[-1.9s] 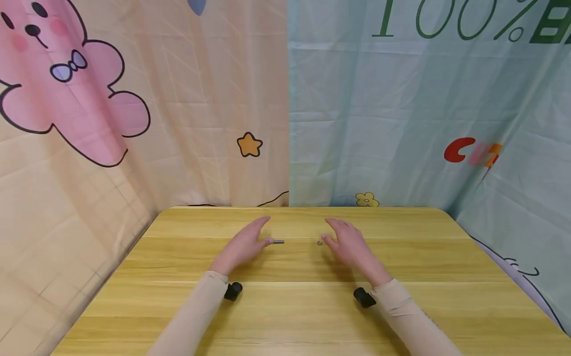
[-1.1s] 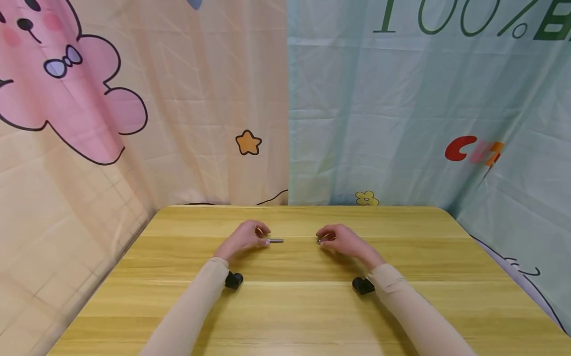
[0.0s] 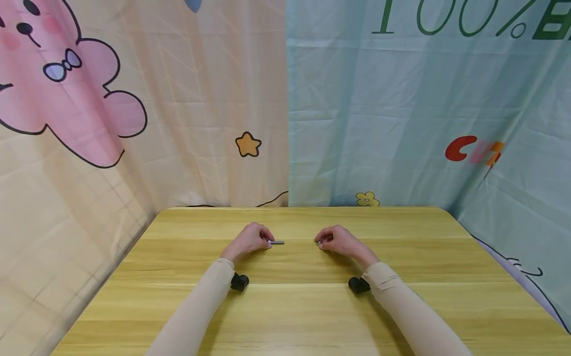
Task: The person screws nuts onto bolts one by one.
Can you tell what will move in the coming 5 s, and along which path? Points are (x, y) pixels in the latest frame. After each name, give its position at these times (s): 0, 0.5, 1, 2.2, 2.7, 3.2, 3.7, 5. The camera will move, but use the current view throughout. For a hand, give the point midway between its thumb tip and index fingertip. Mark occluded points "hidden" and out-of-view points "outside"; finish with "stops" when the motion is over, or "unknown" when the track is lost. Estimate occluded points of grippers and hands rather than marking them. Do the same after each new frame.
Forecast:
silver metal bolt: (276, 242) (276, 242) (275, 240) (283, 235) (284, 230) (282, 226) (283, 227) (294, 226)
small silver hex nut: (319, 242) (319, 242) (319, 242) (319, 241) (322, 236) (314, 229) (313, 225) (304, 226)
left hand: (270, 245) (270, 245) (269, 241) (276, 236) (277, 232) (276, 229) (276, 229) (286, 228)
right hand: (316, 245) (315, 245) (315, 245) (317, 244) (319, 239) (311, 232) (310, 228) (302, 227)

